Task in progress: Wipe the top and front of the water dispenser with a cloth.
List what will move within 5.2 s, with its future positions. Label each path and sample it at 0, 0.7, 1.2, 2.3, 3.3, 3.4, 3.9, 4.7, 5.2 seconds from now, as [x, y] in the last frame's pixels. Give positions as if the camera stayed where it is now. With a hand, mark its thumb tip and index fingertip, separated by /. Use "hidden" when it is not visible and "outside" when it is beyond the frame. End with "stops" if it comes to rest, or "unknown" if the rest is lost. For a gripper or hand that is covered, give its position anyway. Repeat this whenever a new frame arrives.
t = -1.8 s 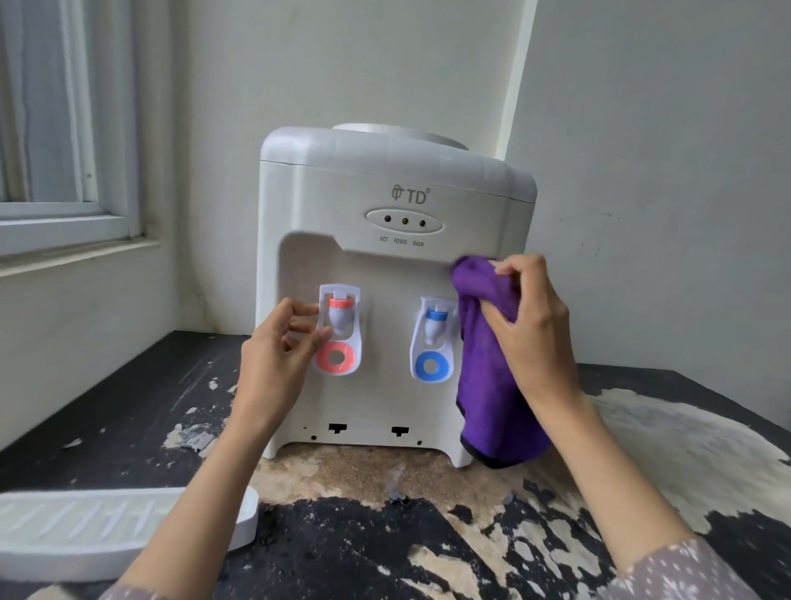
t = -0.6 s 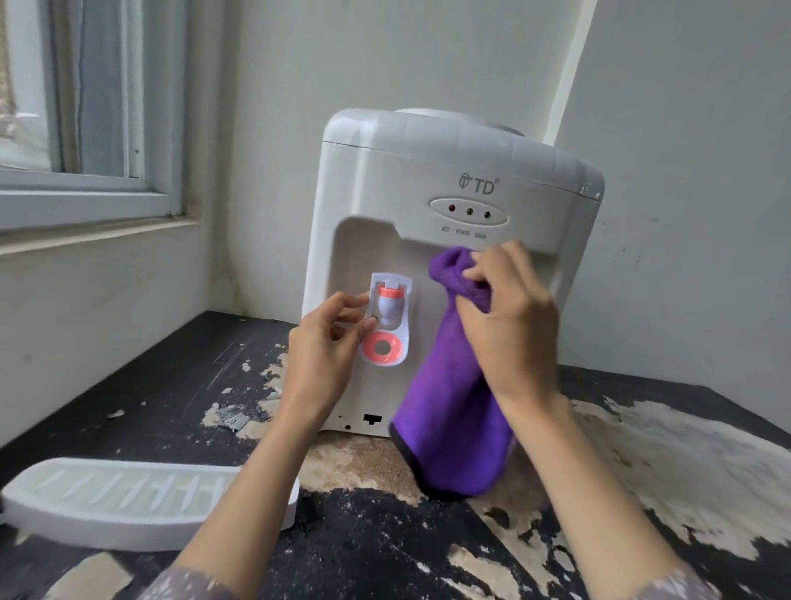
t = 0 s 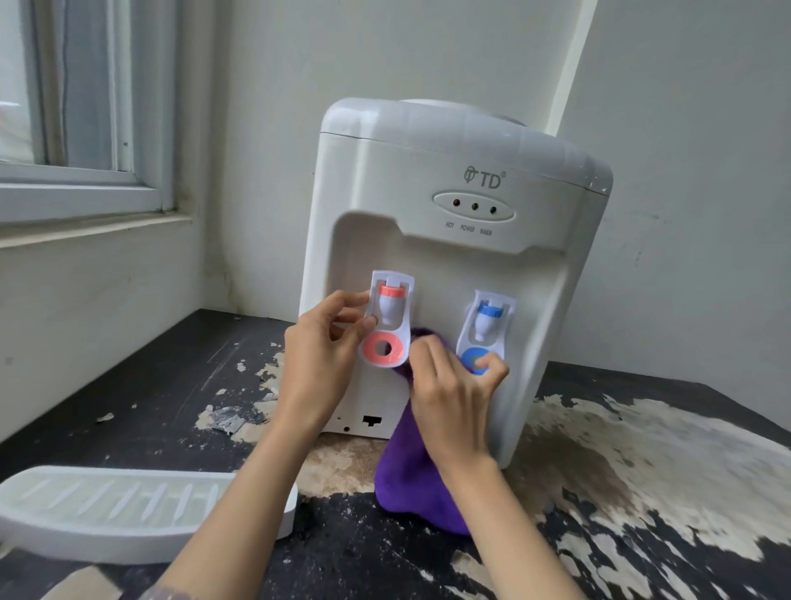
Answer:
purple cloth: [414, 470] [444, 446] [448, 408] [453, 388] [389, 404] [374, 412] [368, 486] [463, 491] [459, 492]
left hand: [372, 319]/[373, 302] [373, 320]/[373, 304] [373, 321]/[374, 307] [370, 320]/[371, 304] [326, 376]/[319, 391] [315, 369]/[303, 393] [251, 372]/[270, 378] [273, 403]/[301, 386] [306, 424]/[334, 408]
right hand: [446, 368]/[423, 370] [489, 359]/[485, 342] [494, 305]/[486, 284] [474, 296]/[467, 266] [426, 307]/[399, 272] [388, 328]/[365, 298] [369, 415]/[347, 401] [462, 446]/[451, 461] [437, 441]/[420, 452]

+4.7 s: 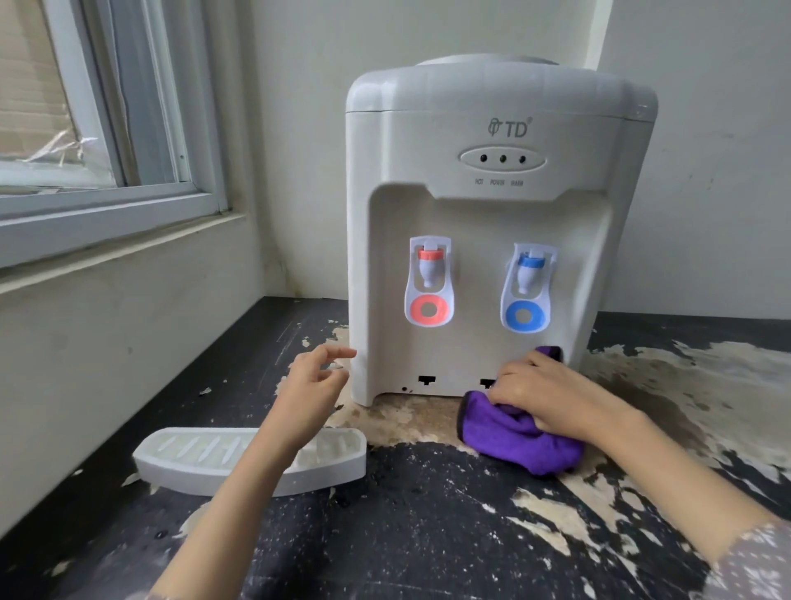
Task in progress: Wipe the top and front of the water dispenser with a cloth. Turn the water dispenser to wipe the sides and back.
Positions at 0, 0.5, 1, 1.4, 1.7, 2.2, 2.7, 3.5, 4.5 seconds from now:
purple cloth: [517, 433] [503, 434] [492, 437] [573, 459] [611, 374] [607, 452] [650, 431] stops
white water dispenser: [488, 235] [488, 235] [488, 235] [488, 235] [488, 235] [488, 235] [488, 235] [467, 227] [412, 244]
left hand: [338, 369]/[359, 353] [368, 386]/[391, 371] [367, 385]/[391, 371] [379, 385]/[387, 364] [445, 397]/[455, 388] [540, 364]/[573, 352] [553, 315]/[557, 247] [547, 198]/[496, 144] [307, 156]/[256, 143]
right hand: [517, 398]/[507, 412] [492, 395]/[477, 406] [457, 396]/[453, 413] [562, 383]/[536, 382] [613, 303]/[579, 288] [616, 417]/[584, 423] [588, 353]/[583, 313] [543, 335]/[567, 329] [525, 259]/[525, 259]

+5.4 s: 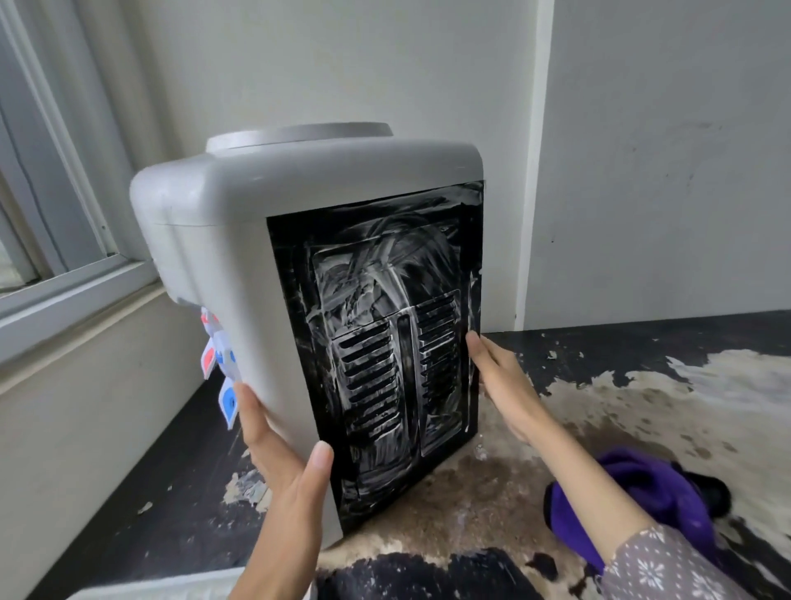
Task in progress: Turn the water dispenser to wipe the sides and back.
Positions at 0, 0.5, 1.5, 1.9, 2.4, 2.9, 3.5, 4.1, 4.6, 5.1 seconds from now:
purple cloth: [637, 505] [637, 505] [642, 507] [545, 483] [389, 408] [395, 363] [486, 366] [495, 366] [474, 375] [470, 371]
white water dispenser: [334, 322] [359, 318] [340, 335] stops
left hand: [321, 456]/[266, 365] [291, 413]/[244, 345] [282, 399]/[226, 357] [267, 359]/[220, 296] [235, 185]/[253, 145] [211, 182]/[244, 146] [204, 181]/[246, 142] [207, 184]/[244, 143] [219, 194]/[244, 147] [226, 205]/[235, 147]
right hand: [466, 334]/[450, 328] [481, 363]/[471, 377] [562, 527]/[555, 486] [524, 364]/[537, 401] [420, 275]/[473, 193] [323, 306]/[318, 239] [445, 296]/[456, 222] [473, 287]/[459, 220] [477, 309]/[477, 231] [467, 297]/[464, 218]

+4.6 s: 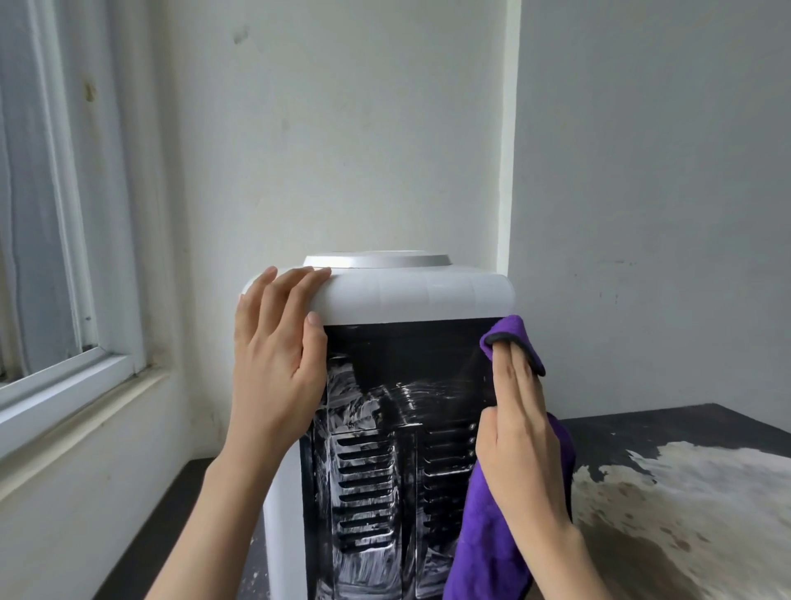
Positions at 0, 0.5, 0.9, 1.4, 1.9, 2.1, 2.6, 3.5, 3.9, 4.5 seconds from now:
purple cloth: [501, 476] [505, 472] [497, 395] [428, 436] [405, 451] [443, 453] [408, 470] [405, 548] [409, 526] outside
left hand: [307, 313]/[320, 271] [312, 322]/[315, 272] [310, 390]/[268, 327] [249, 438]/[239, 377] [270, 468]/[264, 416] [262, 468]/[261, 417] [277, 488]/[267, 437] [284, 537]/[273, 505] [286, 550]/[272, 506] [283, 552]/[272, 506]
right hand: [498, 412]/[502, 346] [496, 402]/[498, 337] [381, 314]/[402, 268] [344, 402]/[308, 390] [372, 394]/[330, 349] [400, 369]/[396, 307] [373, 399]/[333, 346] [367, 455]/[314, 427] [379, 411]/[331, 368] [380, 524]/[328, 497]

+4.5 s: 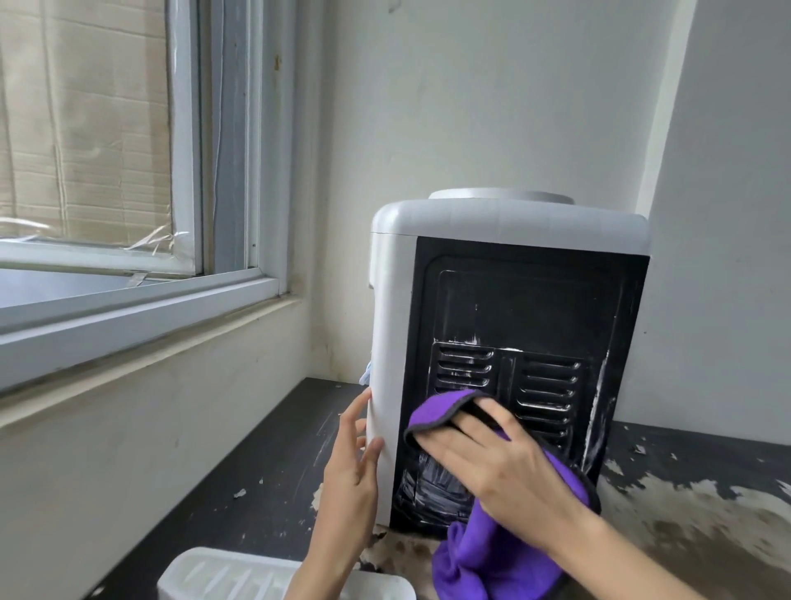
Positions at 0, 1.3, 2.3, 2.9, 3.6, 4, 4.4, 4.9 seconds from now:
purple cloth: [494, 520] [472, 545] [482, 557] [475, 561] [533, 583] [675, 587] [649, 495] [641, 485]
left hand: [382, 433]/[378, 392] [365, 436]/[378, 392] [370, 435]/[378, 394] [369, 437]/[376, 393] [371, 439]/[374, 394] [372, 440]/[372, 394] [400, 454]/[374, 393] [413, 466]/[370, 392]
right hand: [469, 432]/[425, 398] [448, 493]/[415, 470] [467, 510]/[440, 501] [424, 503]/[405, 502] [592, 588]/[560, 584] [718, 499]/[634, 452] [675, 387]/[629, 334] [653, 370]/[666, 347]

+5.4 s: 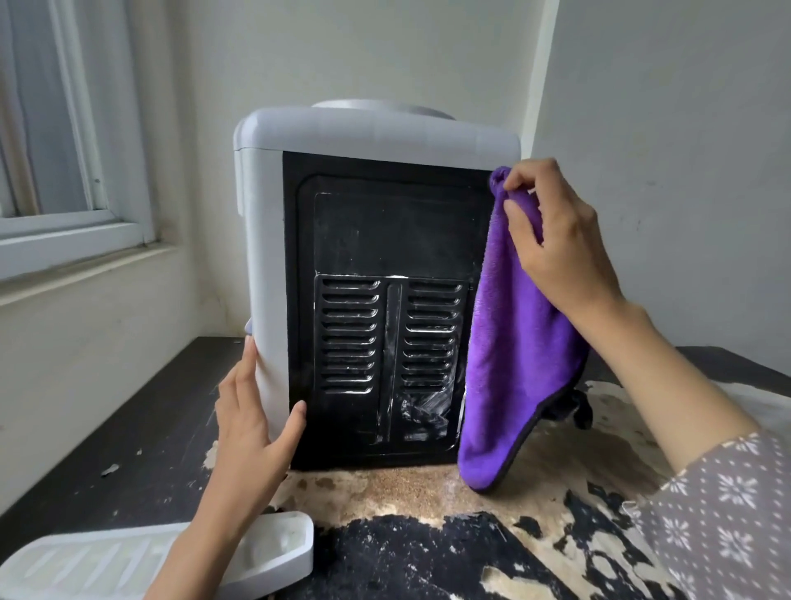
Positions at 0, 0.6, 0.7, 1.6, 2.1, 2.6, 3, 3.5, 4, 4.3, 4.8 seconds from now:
purple cloth: [517, 334] [494, 350] [498, 361] [489, 484] [535, 434] [515, 453] [481, 484] [522, 460] [523, 461] [540, 461] [519, 357]
left hand: [305, 408]/[251, 337] [305, 409]/[252, 339] [304, 411]/[251, 340] [303, 409]/[252, 339] [303, 410]/[251, 337] [303, 410]/[253, 338] [305, 413]/[254, 338] [303, 409]/[254, 338] [304, 411]/[252, 336] [312, 412]/[275, 336] [326, 417]/[319, 347]
right hand: [514, 202]/[515, 183] [508, 234]/[494, 214] [521, 245]/[497, 227] [474, 446]/[465, 450] [544, 327]/[519, 315] [494, 378]/[473, 369] [491, 443]/[469, 450] [519, 392]/[531, 418] [535, 442]/[535, 386] [542, 421]/[537, 428] [504, 280]/[549, 217]

